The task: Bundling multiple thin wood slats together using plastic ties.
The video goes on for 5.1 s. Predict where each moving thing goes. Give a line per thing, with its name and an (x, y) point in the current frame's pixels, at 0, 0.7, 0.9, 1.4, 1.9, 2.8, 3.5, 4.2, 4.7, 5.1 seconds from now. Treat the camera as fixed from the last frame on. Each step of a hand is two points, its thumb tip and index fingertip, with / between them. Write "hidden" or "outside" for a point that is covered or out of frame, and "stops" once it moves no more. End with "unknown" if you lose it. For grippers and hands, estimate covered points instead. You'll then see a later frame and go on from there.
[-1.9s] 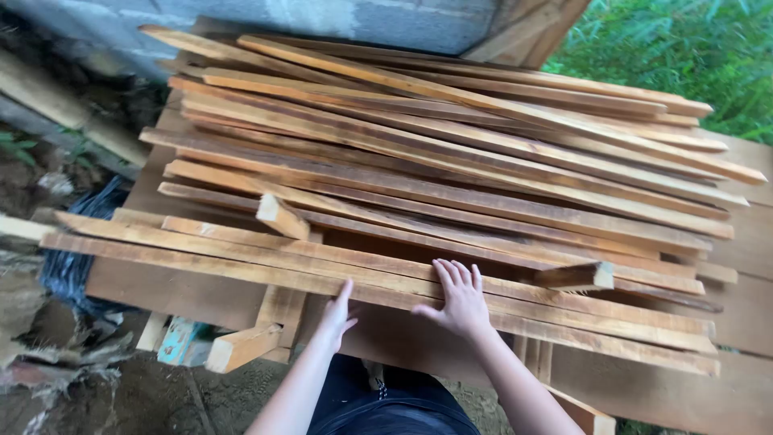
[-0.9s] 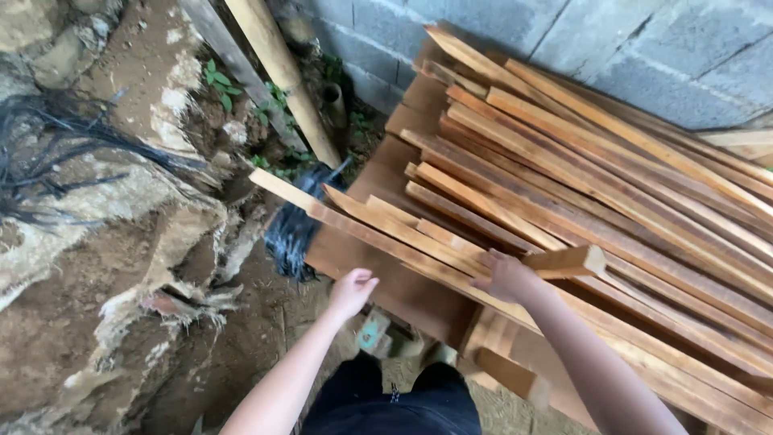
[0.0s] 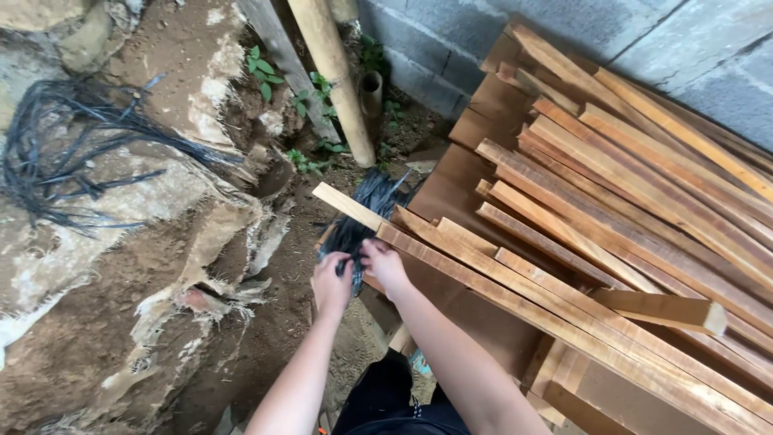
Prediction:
bundle of thin wood slats: (628, 342) (628, 342) (628, 342) (628, 342) (643, 351) (614, 346) (647, 370) (646, 359) stops
black plastic tie: (354, 259) (385, 281) (499, 253) (582, 326) (588, 330) (569, 332) (559, 370) (542, 284) (535, 288) (560, 293)
left hand: (351, 264)/(350, 260) (359, 270)/(352, 264) (357, 269)/(349, 263) (454, 287)/(450, 295) (513, 300)/(505, 295) (465, 298)/(492, 291) (501, 341)/(506, 328) (537, 341)/(543, 345) (579, 273)/(565, 275) (597, 286)/(572, 281)
right hand: (365, 239)/(365, 244) (411, 296)/(412, 295) (503, 264)/(495, 256) (552, 261)/(544, 255) (524, 265)/(523, 279) (521, 258)/(528, 263) (613, 351)/(589, 334) (569, 279)/(559, 277) (548, 292)/(539, 288) (560, 278)/(555, 285)

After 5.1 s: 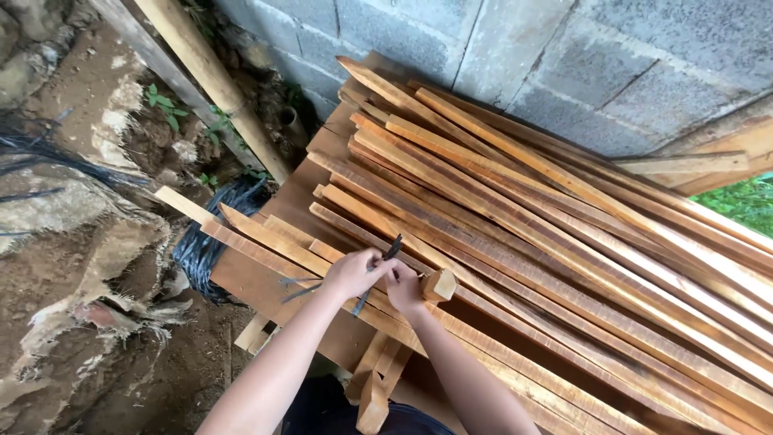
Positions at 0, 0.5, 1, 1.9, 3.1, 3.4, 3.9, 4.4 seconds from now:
left hand: (386, 265)/(378, 265) (379, 277)/(375, 275) (378, 282)/(375, 283) (363, 289)/(363, 306) (364, 305)/(361, 325) (369, 284)/(371, 296) (385, 260)/(384, 271) (368, 300)/(364, 321)

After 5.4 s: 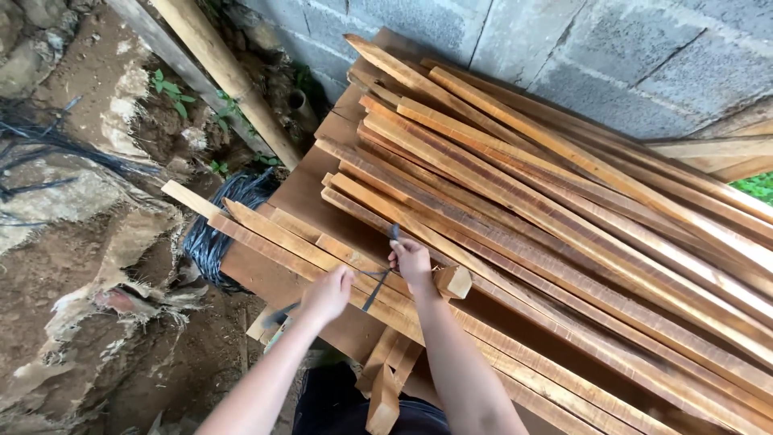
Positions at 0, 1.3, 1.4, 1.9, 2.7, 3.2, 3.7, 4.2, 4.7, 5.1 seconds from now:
left hand: (351, 275)/(353, 280) (383, 255)/(381, 260) (384, 257)/(384, 260) (386, 260)/(386, 260) (387, 265)/(385, 265) (377, 258)/(375, 258) (390, 250)/(381, 256) (390, 254)/(388, 260) (388, 247)/(387, 248) (391, 249)/(388, 250)
right hand: (393, 242)/(391, 244) (389, 243)/(384, 255) (389, 244)/(385, 256) (394, 259)/(386, 255) (398, 269)/(388, 255) (405, 292)/(399, 291) (395, 288)/(404, 295) (390, 290)/(396, 293) (383, 298)/(396, 303) (392, 269)/(400, 253)

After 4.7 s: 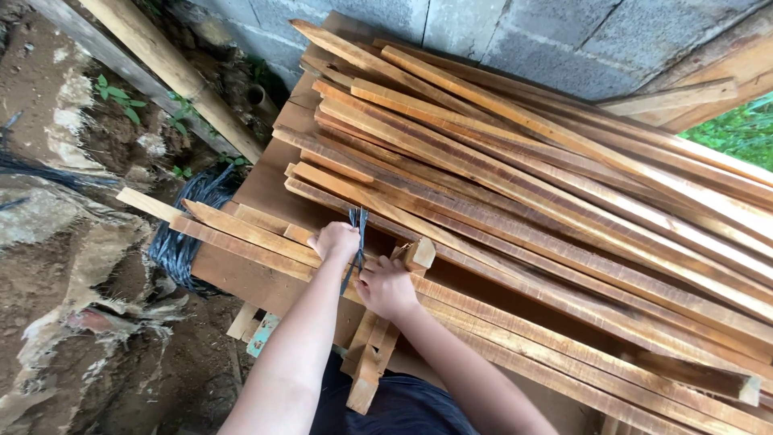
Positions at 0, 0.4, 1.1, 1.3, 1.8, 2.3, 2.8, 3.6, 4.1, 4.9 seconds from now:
bundle of thin wood slats: (441, 315) (441, 315) (441, 315) (441, 315) (442, 306) (442, 310) (432, 312) (436, 299) stops
left hand: (356, 230)/(356, 231) (360, 232)/(358, 234) (365, 241)/(360, 244) (367, 241)/(361, 245) (322, 257)/(324, 278) (324, 257)/(326, 277) (323, 259)/(327, 275) (199, 253)/(191, 250) (185, 256)/(188, 254) (199, 251)/(199, 249)
right hand: (355, 280)/(368, 284) (362, 251)/(368, 235) (366, 221)/(361, 229) (368, 217)/(363, 224) (333, 247)/(359, 257) (321, 246)/(356, 254) (330, 242)/(352, 214) (211, 259)/(216, 254) (184, 249)/(193, 245) (204, 246)/(209, 243)

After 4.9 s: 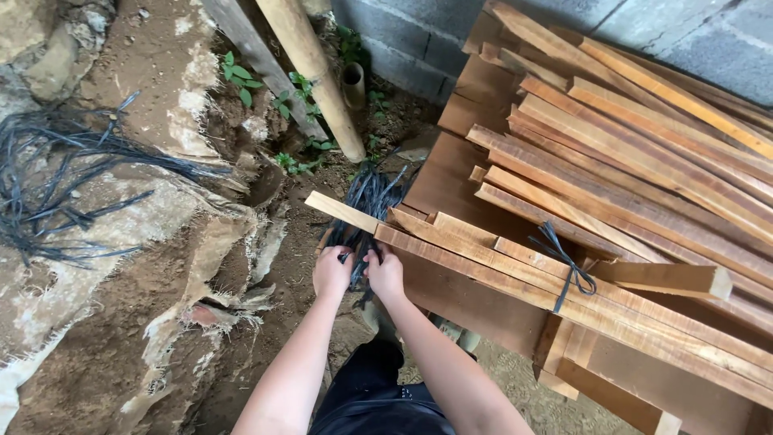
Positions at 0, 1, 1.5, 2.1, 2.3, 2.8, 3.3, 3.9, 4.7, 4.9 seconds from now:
black plastic tie: hidden hidden hidden (358, 256) (361, 258) (363, 264) (455, 267) (601, 301) (624, 341) (677, 361)
left hand: (354, 256)/(350, 254) (350, 246)/(350, 249) (341, 246)/(346, 250) (355, 252)/(351, 252) (354, 250)/(351, 251) (354, 250)/(351, 251) (357, 255)/(335, 248) (552, 312)/(545, 281) (583, 303)/(548, 278) (678, 334)/(647, 301)
right hand: (372, 254)/(370, 249) (369, 254)/(368, 248) (366, 246)/(365, 242) (362, 245)/(367, 246) (367, 242)/(370, 250) (370, 261)/(367, 261) (456, 273)/(454, 270) (621, 313)/(611, 312) (690, 353)/(675, 333) (743, 388)/(719, 383)

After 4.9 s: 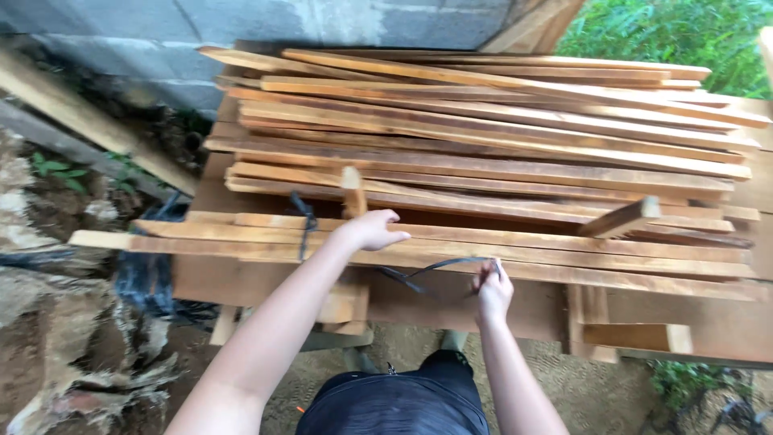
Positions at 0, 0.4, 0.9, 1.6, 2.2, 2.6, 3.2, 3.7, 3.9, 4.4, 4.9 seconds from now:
bundle of thin wood slats: (399, 248) (399, 248) (399, 252) (403, 254) (409, 248) (402, 248) (412, 246) (415, 244) (408, 250) stops
black plastic tie: (447, 262) (516, 235) (532, 231) (576, 220) (587, 224) (596, 247) (604, 248) (606, 246) (601, 250) (600, 246) (605, 245)
left hand: (407, 236)/(396, 221) (488, 280)/(477, 225) (485, 284)/(475, 231) (484, 286)/(471, 233) (518, 255)/(500, 237) (511, 246)/(497, 241) (544, 233)/(517, 250) (546, 231)/(522, 249) (534, 238)/(509, 250) (490, 291)/(504, 237) (491, 288)/(505, 235)
right hand: (499, 262)/(483, 266) (528, 268)/(509, 289) (546, 258)/(519, 265) (573, 266)/(532, 266) (591, 236)/(545, 260) (600, 262)/(551, 278) (607, 249)/(558, 266) (606, 245)/(560, 271) (599, 248)/(554, 275) (603, 239)/(558, 266) (601, 248)/(564, 272)

